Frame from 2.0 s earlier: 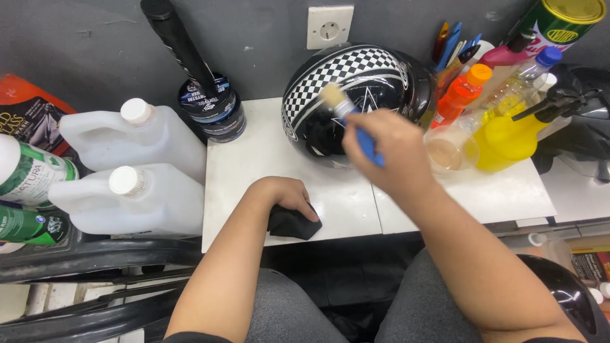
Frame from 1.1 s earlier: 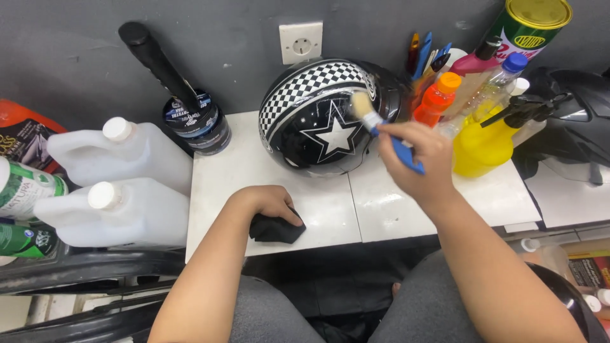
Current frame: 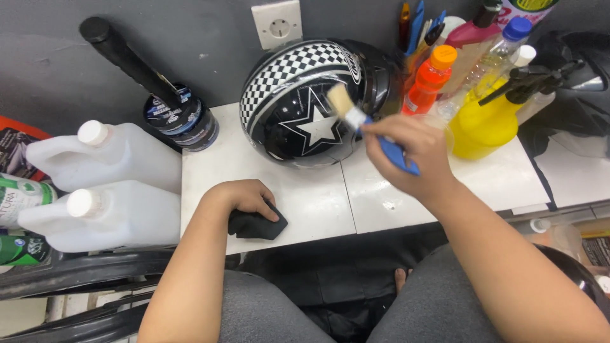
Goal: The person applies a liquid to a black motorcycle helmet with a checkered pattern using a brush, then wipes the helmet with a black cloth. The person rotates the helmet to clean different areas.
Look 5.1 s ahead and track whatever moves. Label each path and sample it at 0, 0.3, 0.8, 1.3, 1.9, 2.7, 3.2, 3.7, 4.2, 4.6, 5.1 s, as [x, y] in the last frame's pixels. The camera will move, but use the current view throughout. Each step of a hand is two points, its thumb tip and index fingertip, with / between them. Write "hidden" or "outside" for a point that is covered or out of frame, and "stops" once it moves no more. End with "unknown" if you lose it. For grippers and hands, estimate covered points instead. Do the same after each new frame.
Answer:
blue-handled paintbrush: [369, 128] [368, 124] [353, 155] [379, 135] [382, 147] [403, 133] [383, 150] [380, 162] [382, 170] [386, 166] [388, 155]
black cloth: [256, 223] [258, 221] [258, 226] [259, 223] [270, 220] [268, 217] [266, 220] stops
left hand: [279, 219]/[273, 209] [279, 216]/[274, 207] [280, 218]/[275, 211] [281, 213]/[273, 210] [291, 212]/[282, 209] [292, 210]/[282, 207] [290, 211]/[279, 208] [286, 212]/[279, 209] [286, 212]/[279, 208] [282, 213]/[276, 211] [287, 211]/[279, 210]
right hand: [365, 136]/[361, 132] [367, 129]/[359, 126] [350, 164]/[342, 160] [375, 144]/[370, 137] [380, 152]/[372, 150] [399, 135]/[392, 133] [381, 152]/[375, 152] [378, 164]/[375, 160] [380, 170]/[376, 164] [385, 164]/[380, 160] [387, 154]/[383, 148]

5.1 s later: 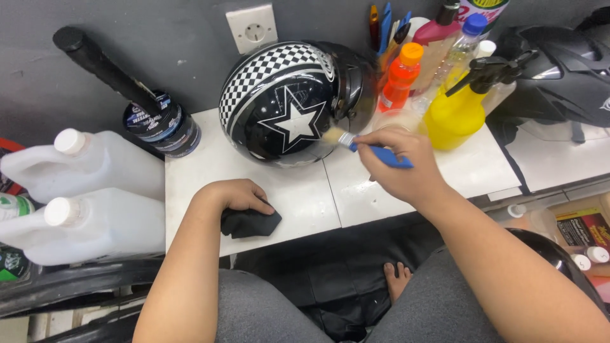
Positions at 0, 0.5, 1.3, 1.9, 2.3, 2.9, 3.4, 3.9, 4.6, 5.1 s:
blue-handled paintbrush: [362, 146] [353, 147] [345, 148] [338, 125] [327, 133] [298, 128] [291, 133] [261, 142] [280, 110] [314, 117]
left hand: [271, 210]/[264, 209] [272, 211]/[264, 209] [271, 211]/[264, 210] [265, 222]/[263, 207] stops
right hand: [361, 145]/[357, 139] [355, 145]/[349, 141] [345, 152]/[335, 152] [337, 133]/[330, 127] [323, 139]/[316, 136] [297, 136]/[285, 133] [287, 141]/[280, 139] [257, 148]/[249, 148] [274, 113]/[273, 114] [308, 117]/[305, 123]

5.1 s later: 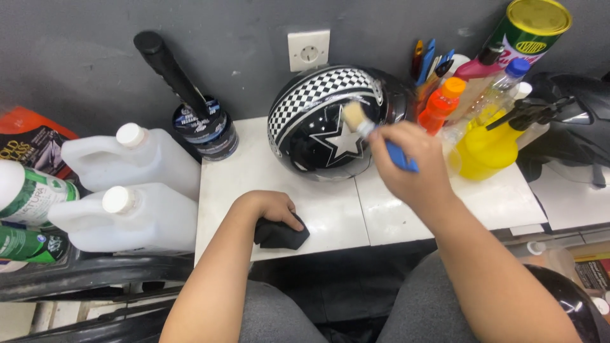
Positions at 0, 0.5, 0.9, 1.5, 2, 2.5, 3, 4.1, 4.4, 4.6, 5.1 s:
blue-handled paintbrush: [376, 136] [376, 153] [388, 145] [410, 139] [406, 124] [398, 126] [395, 127] [364, 135] [348, 133] [338, 152] [319, 148]
black cloth: [280, 233] [278, 234] [280, 234] [286, 229] [289, 228] [288, 228] [292, 228] [286, 236] [282, 236] [280, 238] [276, 242]
left hand: [301, 228]/[291, 220] [300, 227]/[288, 222] [304, 229]/[290, 223] [315, 220]/[295, 217] [316, 221]/[297, 218] [314, 218]/[295, 217] [318, 219]/[299, 216] [296, 234]/[296, 221] stops
right hand: [370, 136]/[367, 141] [369, 157]/[365, 155] [379, 152]/[375, 150] [406, 136]/[397, 138] [403, 123]/[393, 123] [391, 129]/[387, 127] [390, 126]/[383, 126] [357, 138]/[354, 138] [339, 139]/[336, 138] [332, 157]/[328, 157] [311, 159]/[310, 153]

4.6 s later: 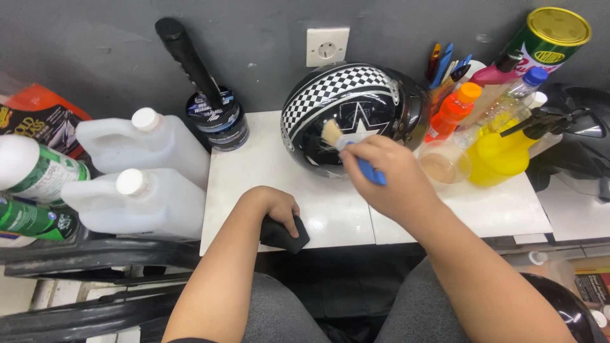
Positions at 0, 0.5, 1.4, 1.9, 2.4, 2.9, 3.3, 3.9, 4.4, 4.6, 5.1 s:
blue-handled paintbrush: [351, 152] [331, 147] [315, 168] [300, 183] [298, 180] [315, 197] [324, 190] [331, 189] [333, 182] [340, 182] [341, 188]
black cloth: [284, 234] [279, 239] [279, 225] [280, 224] [276, 232] [282, 229] [282, 222] [277, 217] [274, 221] [276, 222] [290, 224]
left hand: [293, 235]/[294, 223] [296, 233]/[292, 227] [299, 214]/[286, 174] [299, 214]/[287, 170] [297, 217]/[281, 184] [304, 216]/[288, 180] [304, 212]/[287, 172] [288, 207]/[288, 194] [290, 215]/[285, 197] [288, 220]/[287, 204] [309, 214]/[311, 205]
right hand: [344, 156]/[340, 156] [322, 157]/[321, 151] [310, 177]/[311, 174] [297, 189]/[299, 188] [292, 189]/[295, 186] [312, 202]/[314, 201] [319, 202]/[318, 197] [327, 199]/[325, 194] [331, 192]/[328, 190] [338, 192]/[334, 191] [341, 199]/[336, 196]

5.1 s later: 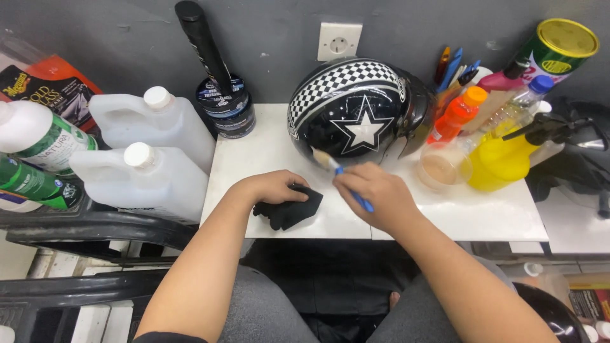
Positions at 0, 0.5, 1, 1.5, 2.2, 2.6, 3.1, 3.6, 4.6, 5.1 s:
blue-handled paintbrush: [341, 175] [364, 164] [368, 177] [390, 155] [403, 156] [408, 161] [416, 165] [410, 173] [403, 175] [402, 168]
black cloth: [288, 210] [291, 211] [292, 213] [292, 215] [290, 215] [298, 213] [303, 213] [305, 211] [304, 207] [302, 207]
left hand: [308, 201]/[310, 193] [311, 208]/[309, 201] [313, 209]/[310, 204] [313, 210]/[309, 203] [312, 210]/[305, 204] [320, 210]/[315, 206] [324, 210]/[319, 205] [326, 210]/[320, 203] [327, 197]/[322, 194] [321, 195]/[318, 195]
right hand: [340, 186]/[336, 182] [361, 176]/[359, 172] [364, 186]/[363, 186] [388, 168]/[383, 165] [401, 169]/[398, 167] [404, 172]/[402, 170] [411, 176]/[408, 173] [404, 184]/[400, 182] [396, 175]/[392, 173] [397, 162]/[394, 163]

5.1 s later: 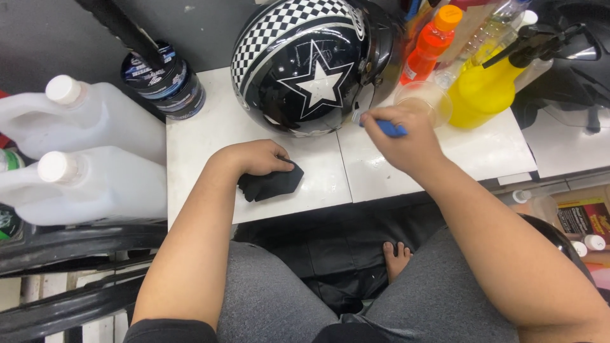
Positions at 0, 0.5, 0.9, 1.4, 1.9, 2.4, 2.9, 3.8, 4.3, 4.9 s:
blue-handled paintbrush: [370, 122] [367, 130] [355, 133] [320, 148] [301, 164] [303, 154] [281, 148] [282, 148] [273, 129] [269, 144]
black cloth: [271, 183] [275, 184] [270, 186] [250, 191] [244, 196] [240, 204] stops
left hand: [289, 166]/[287, 165] [301, 172]/[294, 144] [295, 176]/[286, 144] [273, 176]/[263, 143] [265, 177]/[255, 140] [259, 183]/[250, 150] [269, 182]/[257, 149] [267, 179]/[252, 150] stops
right hand: [363, 116]/[360, 117] [357, 125]/[354, 123] [345, 132]/[344, 129] [317, 158]/[308, 153] [306, 172]/[298, 167] [305, 161]/[301, 157] [281, 159]/[278, 155] [284, 162]/[277, 152] [275, 141]/[267, 137] [270, 154]/[264, 150]

